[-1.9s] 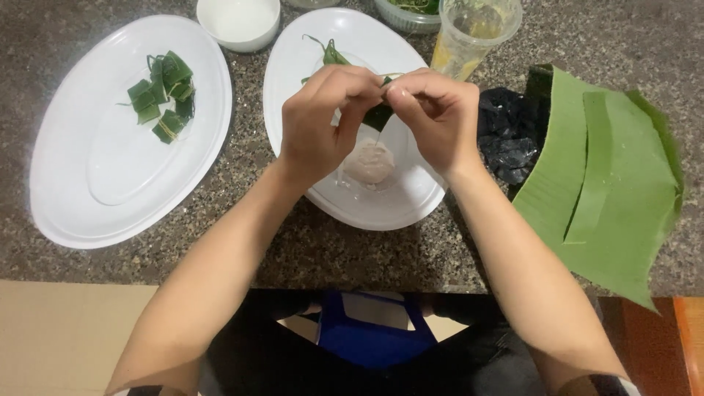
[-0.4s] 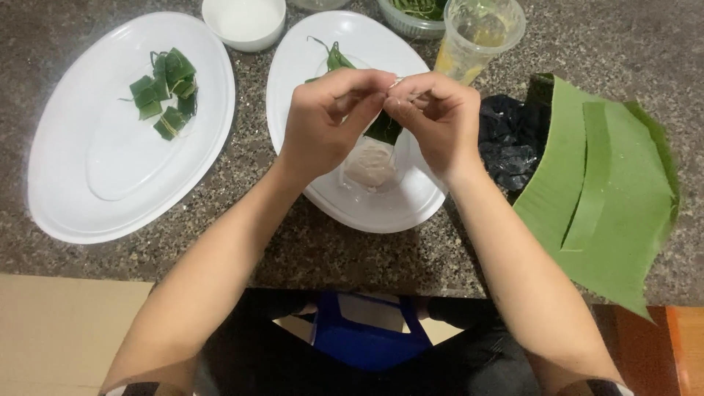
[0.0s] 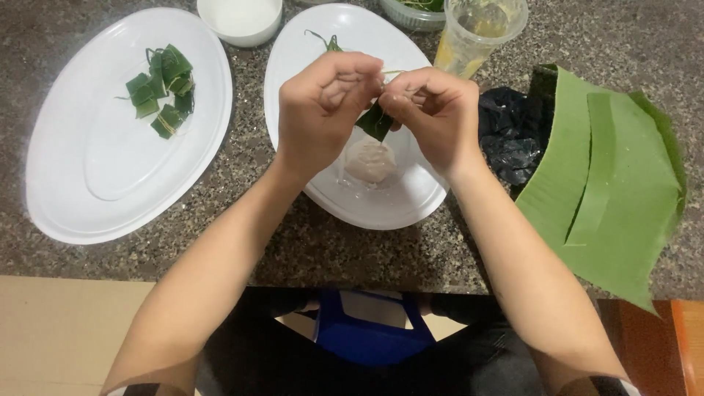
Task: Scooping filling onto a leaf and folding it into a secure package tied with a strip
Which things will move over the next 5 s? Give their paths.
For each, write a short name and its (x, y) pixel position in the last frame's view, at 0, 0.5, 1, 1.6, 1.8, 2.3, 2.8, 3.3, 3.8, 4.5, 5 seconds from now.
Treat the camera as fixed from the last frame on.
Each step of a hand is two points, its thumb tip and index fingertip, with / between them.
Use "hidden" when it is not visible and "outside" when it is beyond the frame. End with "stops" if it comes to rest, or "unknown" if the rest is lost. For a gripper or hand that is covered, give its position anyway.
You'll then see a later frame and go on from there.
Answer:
folded banana leaf packet: (376, 120) (374, 128) (376, 135) (375, 145) (384, 139) (383, 137) (386, 128) (383, 131) (381, 134) (377, 135) (375, 135)
thin leaf tying strip: (383, 88) (383, 91) (384, 103) (383, 115) (390, 121) (386, 113) (392, 101) (386, 102) (385, 107) (377, 114) (375, 114)
left hand: (376, 82)/(376, 66) (376, 86)/(351, 76) (379, 98)/(338, 78) (379, 105)/(347, 87) (403, 141)/(394, 114) (385, 98)/(381, 108) (367, 79)/(366, 85) (379, 90)/(381, 90) (379, 98)/(379, 101) (367, 70)/(366, 59) (379, 87)/(371, 85)
right hand: (382, 95)/(388, 99) (382, 98)/(387, 78) (378, 110)/(385, 92) (375, 122)/(393, 119) (379, 116)/(401, 116) (381, 110)/(402, 108) (388, 110)/(413, 106) (381, 122)/(404, 113) (378, 122)/(397, 117) (375, 130)/(394, 124) (373, 131)/(391, 124)

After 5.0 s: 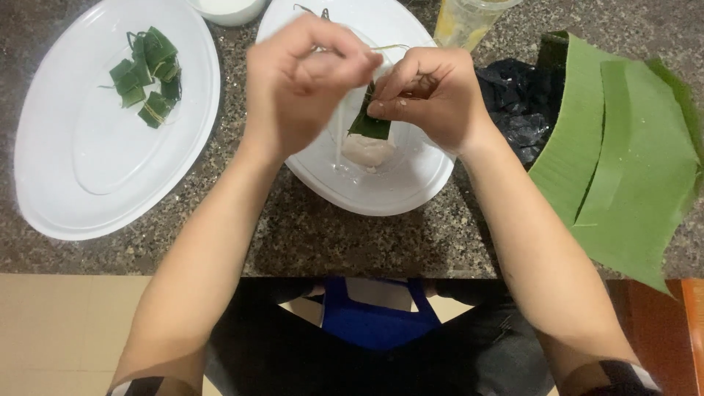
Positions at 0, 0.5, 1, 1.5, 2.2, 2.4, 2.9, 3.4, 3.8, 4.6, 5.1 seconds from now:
folded banana leaf packet: (371, 117) (374, 121) (375, 123) (384, 126) (383, 118) (381, 114) (378, 118) (371, 108) (366, 112) (386, 61) (373, 74)
thin leaf tying strip: (370, 93) (377, 99) (374, 101) (377, 103) (388, 92) (387, 90) (384, 93) (375, 85) (373, 94) (379, 50) (375, 62)
left hand: (371, 63)/(362, 60) (375, 92)/(376, 95) (368, 99)/(370, 102) (370, 98)/(357, 92) (388, 90)/(378, 81) (381, 80)/(378, 73) (382, 77)/(368, 75) (369, 67)/(356, 63) (368, 67)/(354, 57) (355, 50)/(330, 39) (350, 46)/(328, 39)
right hand: (368, 112)/(387, 104) (369, 108)/(383, 101) (369, 111)/(381, 103) (372, 110)/(388, 100) (389, 86)/(403, 84) (390, 85)/(406, 81) (380, 99)/(393, 75) (378, 92)/(386, 85) (380, 88)/(385, 88) (418, 37)/(421, 44) (387, 75)/(398, 71)

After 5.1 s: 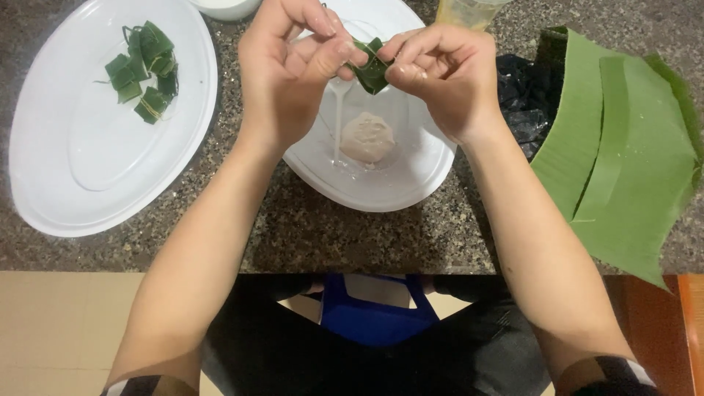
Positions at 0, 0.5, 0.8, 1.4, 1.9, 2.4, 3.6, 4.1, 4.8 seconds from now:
folded banana leaf packet: (372, 68) (379, 65) (376, 66) (374, 64) (390, 33) (396, 31) (366, 77) (365, 56) (372, 81)
thin leaf tying strip: (374, 56) (370, 51) (367, 51) (363, 47) (364, 37) (397, 49) (374, 59) (387, 45) (378, 65)
left hand: (349, 39)/(327, 33) (328, 19)/(305, 19) (326, 19)/(305, 16) (325, 20)/(294, 12) (346, 69)/(315, 37) (376, 89)/(352, 69) (370, 63)/(350, 53) (357, 41)/(342, 48) (374, 60)/(356, 61)
right hand: (386, 70)/(397, 65) (398, 59)/(413, 57) (400, 52)/(416, 57) (402, 46)/(420, 55) (426, 29)/(447, 38) (434, 22)/(452, 31) (384, 64)/(393, 60) (396, 49)/(411, 50) (384, 61)/(397, 65)

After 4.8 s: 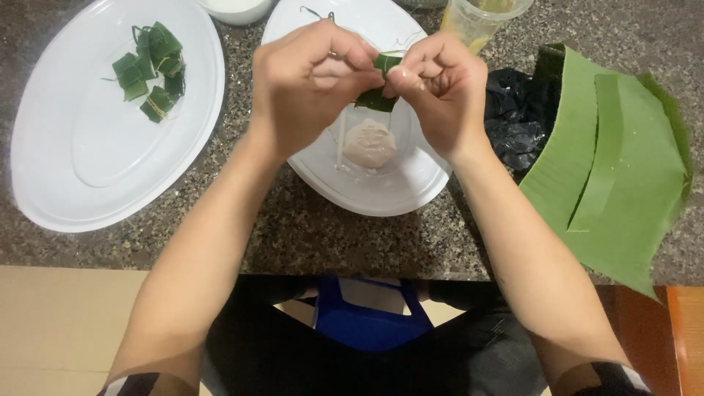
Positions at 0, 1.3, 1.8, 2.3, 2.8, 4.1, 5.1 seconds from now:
folded banana leaf packet: (380, 88) (366, 121) (366, 115) (369, 114) (368, 103) (383, 87) (379, 90)
thin leaf tying strip: (385, 73) (382, 106) (367, 98) (366, 96) (365, 92) (381, 77) (385, 80)
left hand: (382, 68)/(365, 69) (374, 78)/(380, 93) (362, 81)/(387, 62) (357, 90)/(368, 90) (346, 73)/(354, 78) (311, 51)/(314, 67) (373, 79)/(367, 87)
right hand: (391, 70)/(403, 74) (364, 101)/(367, 109) (365, 99)/(362, 99) (371, 85)/(369, 87) (375, 78)/(374, 90) (399, 58)/(397, 73) (395, 62)/(395, 72)

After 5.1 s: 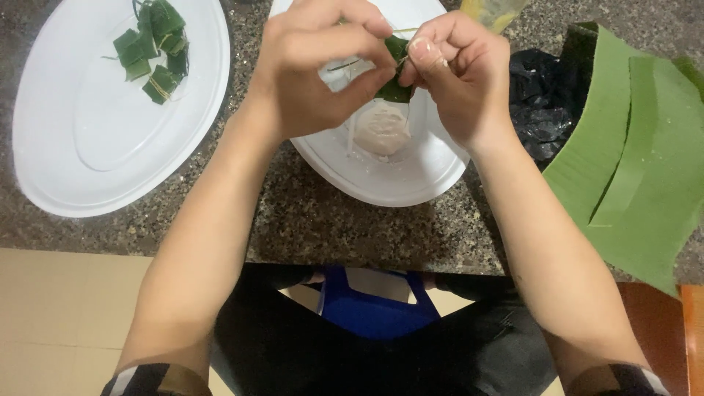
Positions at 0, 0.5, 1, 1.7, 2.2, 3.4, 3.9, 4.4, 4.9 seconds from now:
folded banana leaf packet: (395, 73) (390, 81) (388, 86) (397, 89) (387, 82) (396, 72) (392, 80) (382, 71) (389, 66)
thin leaf tying strip: (403, 62) (396, 62) (396, 68) (392, 71) (393, 65) (394, 61) (394, 62) (383, 62) (383, 62)
left hand: (390, 60)/(384, 68) (386, 51)/(378, 55) (399, 70)/(390, 67) (383, 61)/(366, 75) (388, 62)/(377, 69) (362, 15)/(363, 12) (388, 61)/(379, 51) (374, 43)/(348, 40) (354, 16)/(370, 8)
right hand: (414, 41)/(413, 52) (410, 44)/(409, 55) (408, 48)/(406, 61) (398, 56)/(397, 67) (401, 50)/(400, 60) (410, 45)/(412, 54) (403, 49)/(406, 58) (397, 61)/(400, 69) (393, 70)/(400, 77)

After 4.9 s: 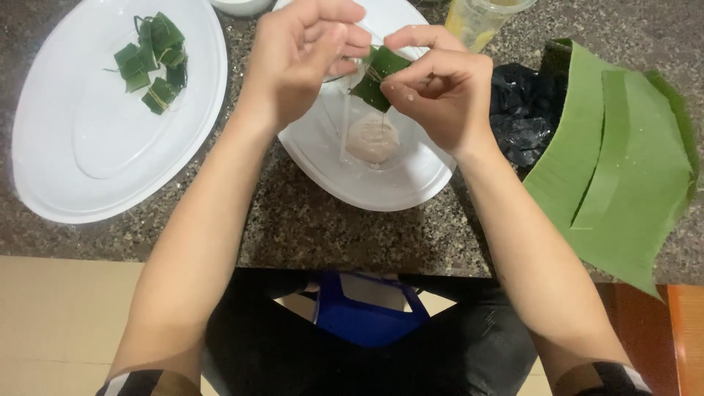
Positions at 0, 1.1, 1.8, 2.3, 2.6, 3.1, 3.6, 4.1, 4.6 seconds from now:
folded banana leaf packet: (380, 77) (410, 57) (396, 52) (387, 65) (385, 64) (385, 64) (391, 63) (395, 49) (282, 24)
thin leaf tying strip: (374, 74) (411, 50) (396, 49) (379, 60) (377, 60) (377, 59) (387, 60) (391, 48) (398, 59)
left hand: (346, 32)/(361, 25) (383, 64)/(387, 82) (391, 76)/(384, 86) (366, 47)/(366, 57) (363, 42)/(360, 56) (365, 42)/(362, 48) (373, 56)/(378, 59) (379, 61)/(385, 34) (258, 14)/outside
right hand: (383, 82)/(390, 87) (414, 61)/(428, 49) (402, 54)/(427, 69) (384, 71)/(401, 61) (383, 74)/(395, 54) (385, 78)/(396, 47) (395, 76)/(404, 45) (398, 55)/(404, 32) (430, 24)/(416, 20)

